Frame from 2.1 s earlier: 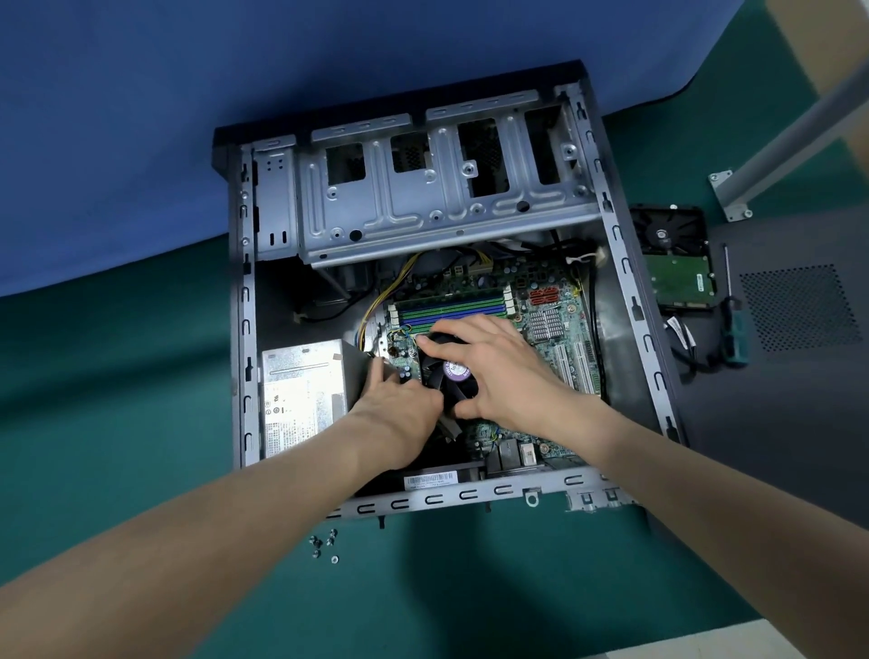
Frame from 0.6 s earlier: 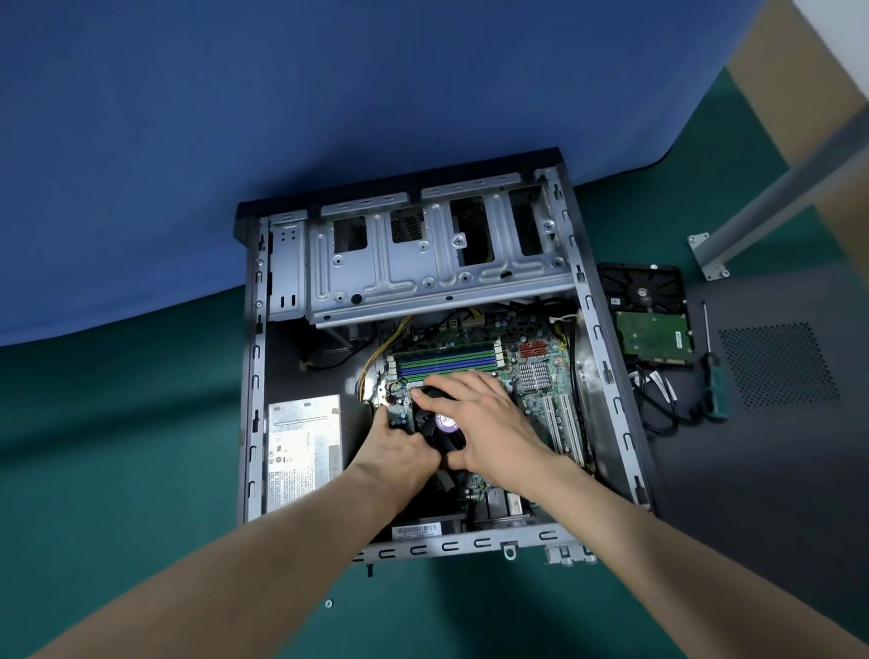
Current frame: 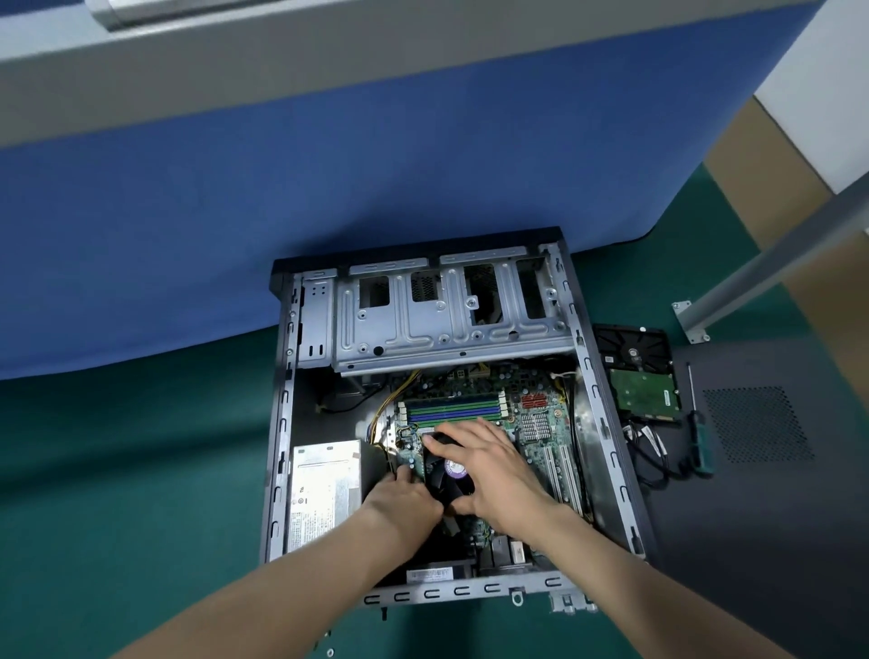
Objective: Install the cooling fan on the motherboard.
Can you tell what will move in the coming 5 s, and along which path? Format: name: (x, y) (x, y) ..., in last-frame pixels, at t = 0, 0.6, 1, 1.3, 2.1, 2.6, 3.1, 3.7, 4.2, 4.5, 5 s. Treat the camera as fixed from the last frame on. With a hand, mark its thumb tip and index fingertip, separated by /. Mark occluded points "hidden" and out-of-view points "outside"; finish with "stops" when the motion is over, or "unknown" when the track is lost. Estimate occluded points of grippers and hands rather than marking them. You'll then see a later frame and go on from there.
left hand: (401, 510)/(418, 488) (406, 498)/(415, 502) (406, 497)/(432, 494) (407, 489)/(422, 492) (412, 494)/(412, 513) (426, 501)/(433, 501) (422, 506)/(433, 501) (423, 517)/(433, 512) stops
right hand: (444, 500)/(419, 428) (472, 491)/(454, 490) (435, 543)/(438, 517) (430, 525)/(453, 522) (444, 497)/(427, 429) (443, 502)/(429, 416) (443, 503)/(430, 417) (442, 509)/(432, 419) (447, 504)/(434, 418) (448, 507)/(435, 420) (444, 510)/(433, 421)

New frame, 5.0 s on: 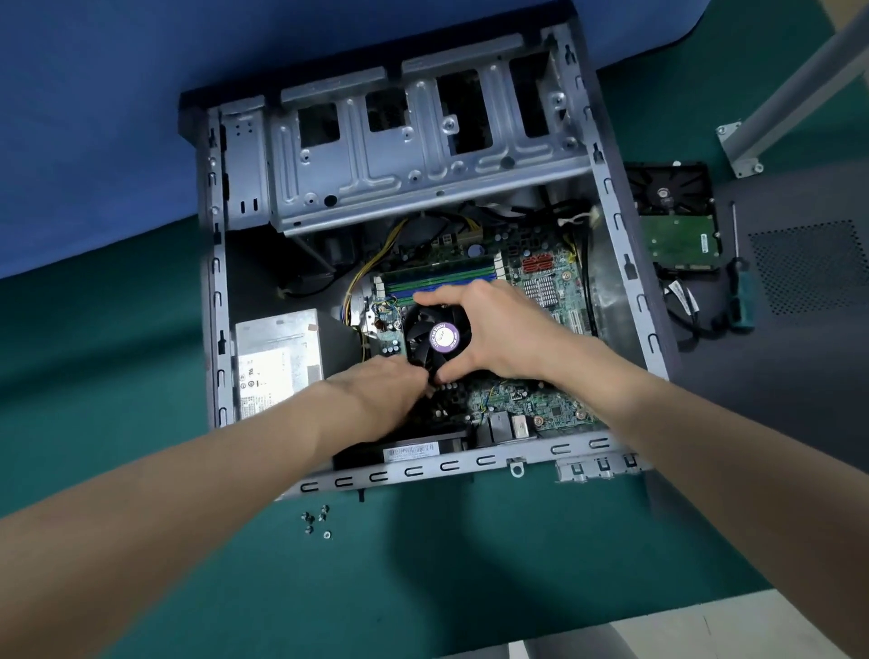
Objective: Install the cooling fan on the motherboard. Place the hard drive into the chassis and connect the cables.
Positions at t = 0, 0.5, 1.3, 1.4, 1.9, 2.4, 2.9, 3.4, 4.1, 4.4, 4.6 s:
black cooling fan with purple label: (444, 337) (444, 333) (445, 330) (446, 329) (448, 331) (447, 338) (448, 347) (448, 347) (461, 364) (446, 338) (446, 338)
hard drive: (675, 217) (675, 217) (675, 217) (675, 217) (675, 217) (675, 217) (675, 217) (675, 217) (675, 217) (652, 202) (646, 208)
left hand: (408, 389)/(415, 390) (403, 390)/(409, 379) (406, 390)/(418, 371) (411, 386)/(420, 373) (413, 395)/(424, 387) (415, 386)/(429, 388) (411, 403)/(412, 406) (411, 393)/(420, 398) (404, 370)/(430, 344) (492, 150)/(468, 149) (487, 127)/(472, 156)
right hand: (431, 386)/(413, 289) (429, 384)/(411, 287) (433, 383)/(409, 291) (433, 383)/(409, 291) (435, 378)/(409, 288) (431, 375)/(409, 283) (430, 373)/(413, 277) (436, 375)/(414, 277) (481, 317)/(414, 250) (652, 156)/(693, 153) (605, 218)/(684, 159)

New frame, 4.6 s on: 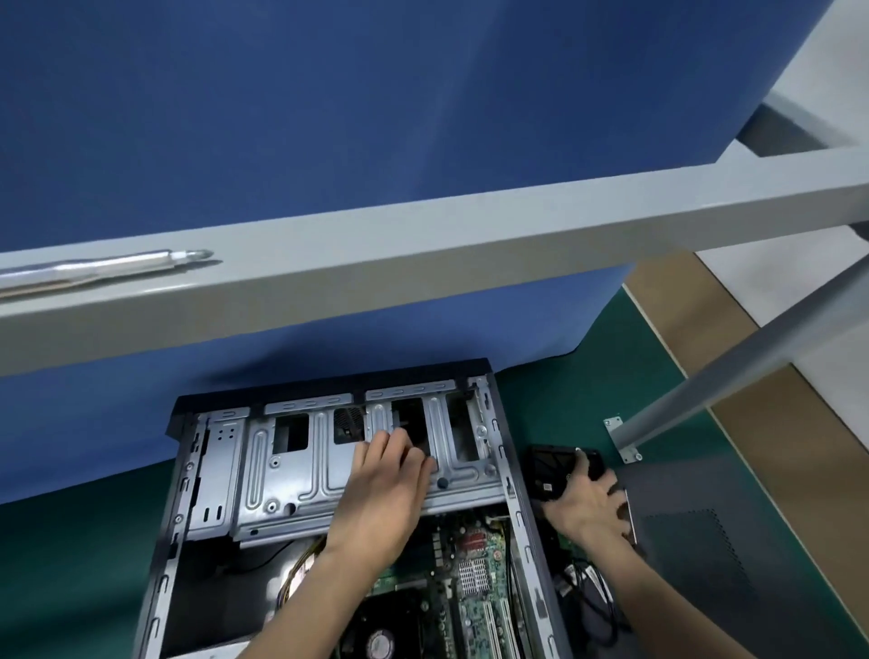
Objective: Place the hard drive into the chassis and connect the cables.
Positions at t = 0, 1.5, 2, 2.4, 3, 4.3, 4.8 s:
hard drive: (561, 482) (487, 503) (439, 545) (426, 610) (454, 649) (453, 550) (418, 470)
left hand: (426, 462)/(415, 477) (439, 493)/(466, 461) (420, 487)/(402, 476) (403, 541)/(416, 561) (423, 629)/(406, 577) (435, 573)/(415, 532) (422, 488)/(405, 508)
right hand: (527, 500)/(582, 453) (497, 556)/(473, 525) (543, 508)/(473, 523) outside/(394, 587) (460, 634)/(495, 568) (462, 558)/(459, 554) (503, 508)/(492, 532)

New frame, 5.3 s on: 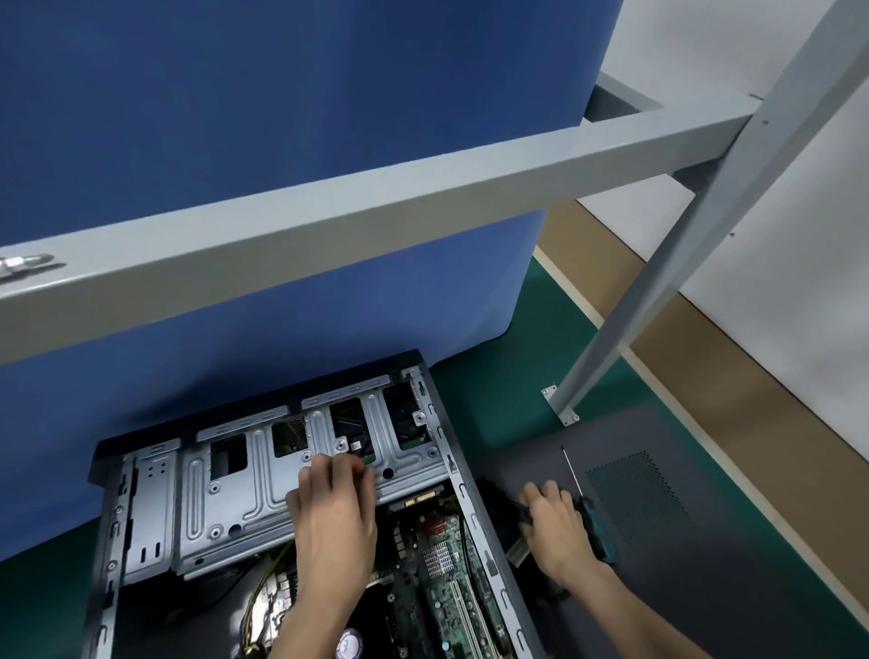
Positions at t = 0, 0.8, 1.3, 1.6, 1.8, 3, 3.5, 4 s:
long black SATA power cable: (532, 550) (526, 497) (469, 526) (399, 468) (400, 462) (457, 633) outside outside
black SATA data cable with white tag: (520, 550) (534, 555) (538, 565) (528, 550) stops
left hand: (365, 479)/(357, 484) (504, 443)/(476, 394) (381, 472)/(382, 450) (370, 488)/(385, 454) (408, 522)/(408, 456) (330, 514)/(367, 538) (346, 599)/outside (336, 623)/(334, 604)
right hand: (523, 518)/(523, 495) (481, 464)/(461, 450) (463, 497)/(436, 501) (566, 493)/(503, 412) (554, 489)/(506, 385) (459, 505)/(426, 504) (359, 608)/(374, 640) (378, 611)/(363, 641)

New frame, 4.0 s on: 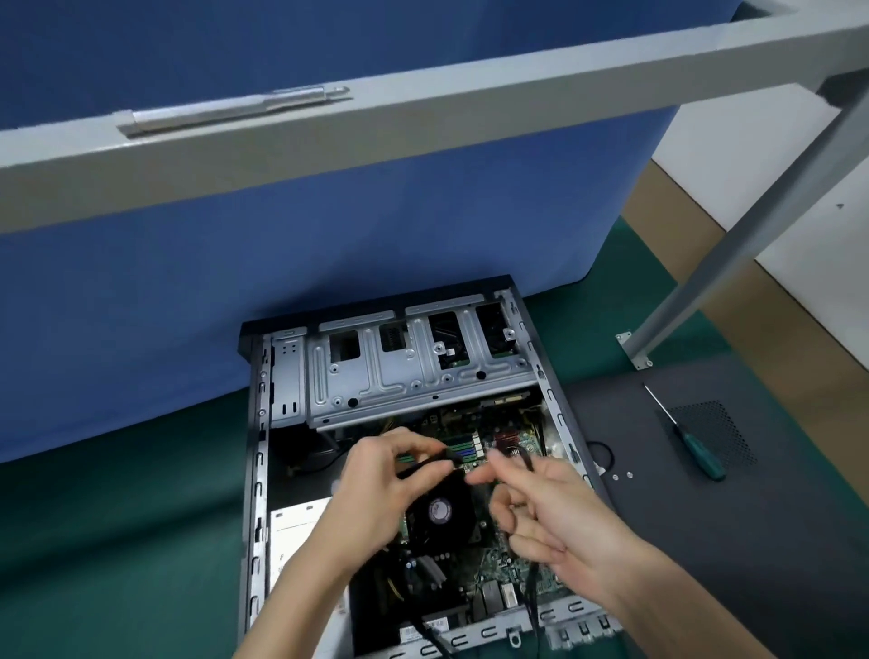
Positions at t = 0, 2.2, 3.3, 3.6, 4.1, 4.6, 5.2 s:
long black SATA power cable: (531, 591) (530, 575) (509, 413) (526, 425) (523, 424) (523, 424) (520, 412)
left hand: (453, 464)/(449, 452) (422, 421)/(423, 392) (492, 401)/(476, 406) (496, 405)/(486, 406) (490, 403)/(475, 414) (490, 401)/(473, 412) (486, 401)/(458, 418)
right hand: (490, 457)/(472, 483) (569, 398)/(547, 429) (505, 417)/(511, 409) (516, 413)/(523, 402) (515, 413)/(524, 408) (516, 411)/(525, 408) (513, 411)/(523, 400)

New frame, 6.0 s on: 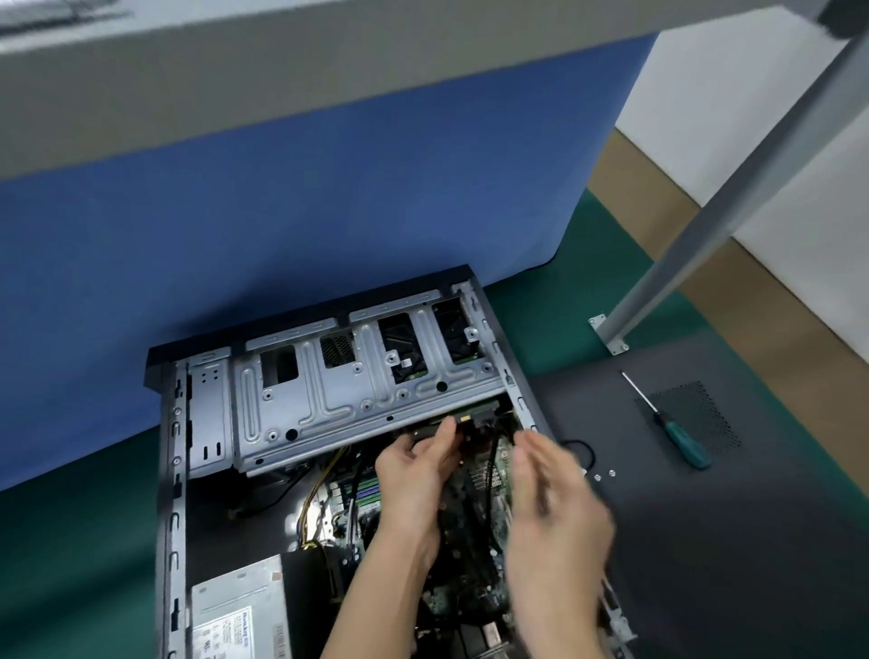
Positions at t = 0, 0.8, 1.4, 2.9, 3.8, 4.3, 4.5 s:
black SATA data cable with white tag: (581, 457) (634, 403) (541, 485) (464, 441) (463, 441) (463, 437) (463, 431)
left hand: (454, 419)/(428, 428) (467, 392)/(476, 425) (498, 398)/(474, 348) (435, 420)/(436, 429) (434, 419)/(435, 428) (437, 419)/(439, 430) (439, 417)/(434, 437)
right hand: (518, 441)/(517, 420) (632, 389)/(629, 384) (529, 374)/(503, 362) (473, 427)/(459, 446) (475, 428)/(461, 444) (471, 421)/(461, 438) (467, 419)/(460, 429)

